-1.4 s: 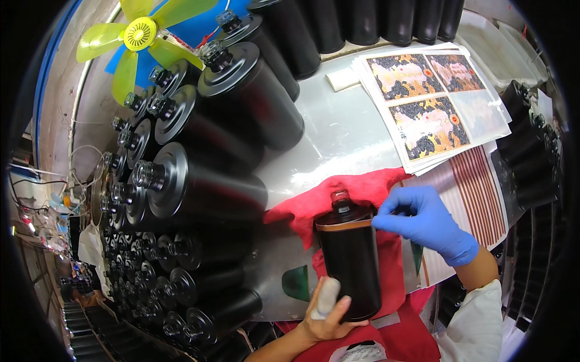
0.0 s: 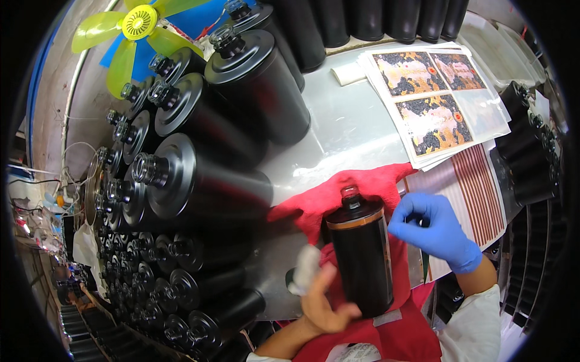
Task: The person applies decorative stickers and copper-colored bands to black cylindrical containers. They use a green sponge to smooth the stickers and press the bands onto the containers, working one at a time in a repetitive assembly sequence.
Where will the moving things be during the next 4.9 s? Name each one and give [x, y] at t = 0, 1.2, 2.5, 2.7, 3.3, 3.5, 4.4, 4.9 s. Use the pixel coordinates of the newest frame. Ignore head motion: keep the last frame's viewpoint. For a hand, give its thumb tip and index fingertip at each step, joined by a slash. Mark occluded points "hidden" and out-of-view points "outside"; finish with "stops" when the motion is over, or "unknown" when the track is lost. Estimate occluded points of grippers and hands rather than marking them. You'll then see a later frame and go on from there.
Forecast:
green squeegee pad: [425, 264] hidden [382, 231] [398, 222] [399, 223] [380, 229] [397, 227] [416, 247]
copper band strip: [357, 221] [349, 223] [341, 222] [356, 216] [354, 214] [340, 221] [355, 215] [354, 215]
left hand: [360, 303]/[330, 264] [363, 213]/[307, 176] [387, 295]/[368, 268] [375, 308]/[330, 265] [363, 303]/[326, 271] [376, 300]/[382, 282] [366, 305]/[330, 273] [361, 305]/[333, 276]
right hand: [390, 228]/[393, 228] [370, 250]/[376, 245] [386, 231]/[389, 202] [401, 214]/[400, 191] [403, 218]/[404, 197] [389, 230]/[393, 202] [403, 216]/[403, 197] [431, 234]/[427, 225]

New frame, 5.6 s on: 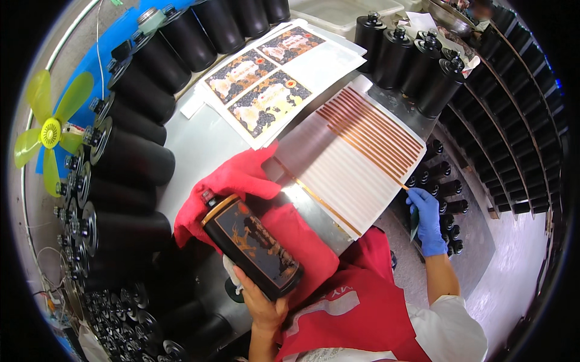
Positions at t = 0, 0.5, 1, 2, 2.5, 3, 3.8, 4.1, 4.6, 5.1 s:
black bottle with decal: [253, 246] [247, 250] [247, 250] [246, 248] [239, 248] [246, 245] [237, 235] [239, 236] [243, 240] [248, 245]
green squeegee pad: [413, 222] [416, 222] [421, 222] [414, 203] [398, 203] [379, 232] [375, 234] [363, 247] [376, 259] [344, 282]
copper band strip: [364, 155] [374, 290] [330, 272] [335, 248] [334, 238] [317, 259] [321, 250] [310, 257] [310, 274] [289, 288]
left hand: [293, 286]/[234, 266] [371, 302]/[367, 281] [280, 316]/[276, 315] [286, 292]/[266, 289] [311, 285]/[264, 265] [294, 281]/[233, 267] [292, 267]/[293, 245] [286, 280]/[284, 263] [302, 273]/[273, 253] [298, 283]/[244, 272]
right hand: [410, 191]/[407, 193] [387, 285]/[385, 280] [392, 200]/[394, 202] [384, 181]/[387, 185] [370, 187]/[373, 190] [352, 218]/[355, 218] [347, 219]/[349, 220] [336, 231]/[337, 231] [341, 248]/[340, 245] [312, 276]/[311, 272]

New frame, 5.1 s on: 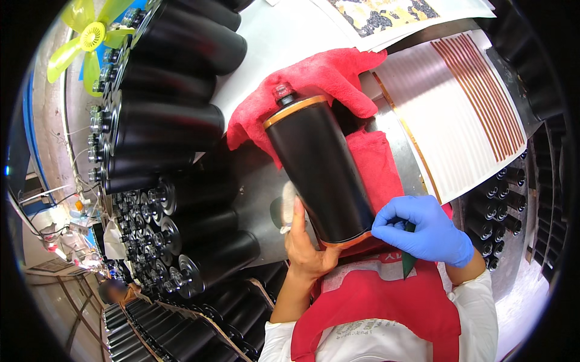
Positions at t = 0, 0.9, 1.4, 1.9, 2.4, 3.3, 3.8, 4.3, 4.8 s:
green squeegee pad: [409, 258] [410, 256] [404, 255] [423, 195] [395, 253] [396, 228] [393, 234] [389, 236] [389, 239]
left hand: [355, 233]/[300, 201] [358, 248]/[299, 200] [357, 240]/[294, 186] [368, 247]/[303, 188] [357, 230]/[302, 193] [352, 235]/[287, 184] [358, 224]/[342, 188] [355, 228]/[303, 194] [348, 221]/[299, 191]
right hand: [378, 234]/[379, 228] [379, 225]/[382, 221] [373, 222]/[376, 220] [431, 175]/[427, 167] [391, 253]/[396, 230] [396, 222]/[400, 201] [394, 226]/[398, 205] [389, 230]/[393, 208] [385, 236]/[389, 215]

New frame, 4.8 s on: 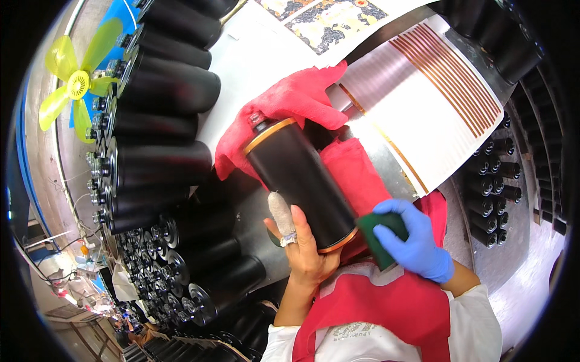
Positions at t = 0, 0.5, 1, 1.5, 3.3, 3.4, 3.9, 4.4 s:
black bottle with decal: [300, 184] [302, 185] [297, 199] [297, 199] [562, 170] [555, 157] [503, 122] hidden
green squeegee pad: [381, 235] [390, 226] hidden hidden hidden [562, 173] [500, 129] hidden
copper band strip: [268, 132] [268, 134] [250, 160] [250, 160] hidden hidden hidden hidden
left hand: [340, 226]/[287, 206] [344, 230]/[286, 207] [407, 252]/[421, 233] [462, 234]/[480, 209] [199, 156]/[191, 133] [230, 142]/[224, 120] [336, 74]/[324, 60] [322, 113]/[319, 98]
right hand: [376, 233]/[375, 213] [387, 221]/[387, 202] unknown

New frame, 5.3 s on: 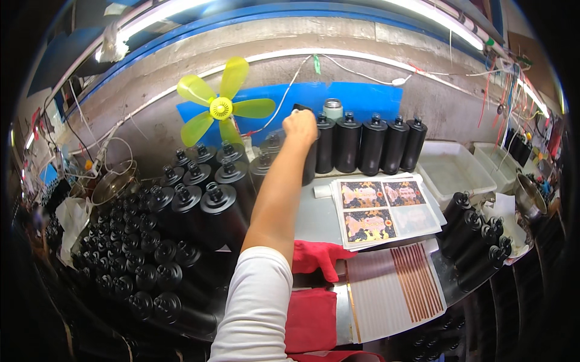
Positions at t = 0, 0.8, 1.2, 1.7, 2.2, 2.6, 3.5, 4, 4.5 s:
green squeegee pad: hidden hidden [332, 335] [386, 261] [394, 270] [395, 258] [432, 269] [427, 262] [422, 284]
plain black bottle: [308, 158] [326, 328] [305, 298] [305, 300] [308, 299] [307, 299] [310, 311] stops
patterned decal sticker: [370, 225] [370, 225] [370, 225] [370, 225] [382, 231] [373, 227] [402, 247] [400, 238] [399, 265]
smartphone: [302, 110] [302, 110] [302, 110] [302, 110] [302, 110] [302, 110] [301, 116] [302, 118] [293, 124]
left hand: [307, 123]/[305, 121] [327, 298]/[327, 293] [303, 306]/[288, 272] [296, 309]/[290, 277] [296, 307]/[294, 277] [304, 302]/[294, 274] [290, 116]/[276, 118] [291, 119]/[280, 122] [316, 136]/[305, 136]
right hand: [444, 355]/outside [355, 325]/[353, 302] [320, 311]/[326, 295] [398, 235]/[395, 235] [403, 242]/[404, 248] [399, 231]/[404, 229] [418, 246]/[422, 243] [416, 242]/[419, 239] [411, 260]/[416, 256]

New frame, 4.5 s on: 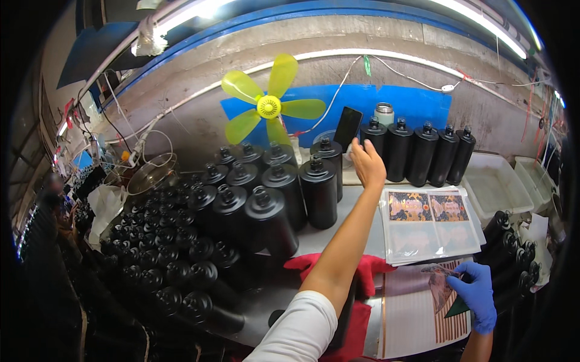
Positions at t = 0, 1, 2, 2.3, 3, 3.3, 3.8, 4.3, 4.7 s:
green squeegee pad: [457, 307] [431, 331] [471, 299] [468, 295] [465, 301] [452, 318] [445, 337] [402, 351] [367, 357]
plain black bottle: [343, 321] [343, 304] hidden hidden hidden hidden [340, 302] stops
patterned decal sticker: [440, 286] [387, 319] [456, 266] [450, 263] [449, 281] [437, 306] [418, 324] outside [328, 341]
left hand: [369, 142]/[358, 140] [350, 285]/[353, 269] [349, 132]/[328, 118] [352, 131]/[331, 119] [355, 146]/[335, 133] [372, 169]/[357, 151] [393, 301]/[409, 255] outside/[330, 352] [314, 333]/[311, 327]
right hand: [451, 281]/[456, 276] [418, 300]/[424, 295] [459, 283]/[467, 274] [458, 279]/[464, 270] [454, 282]/[459, 276] [443, 295]/[447, 290] [429, 309]/[427, 298] outside/[374, 361] [354, 333]/[358, 328]

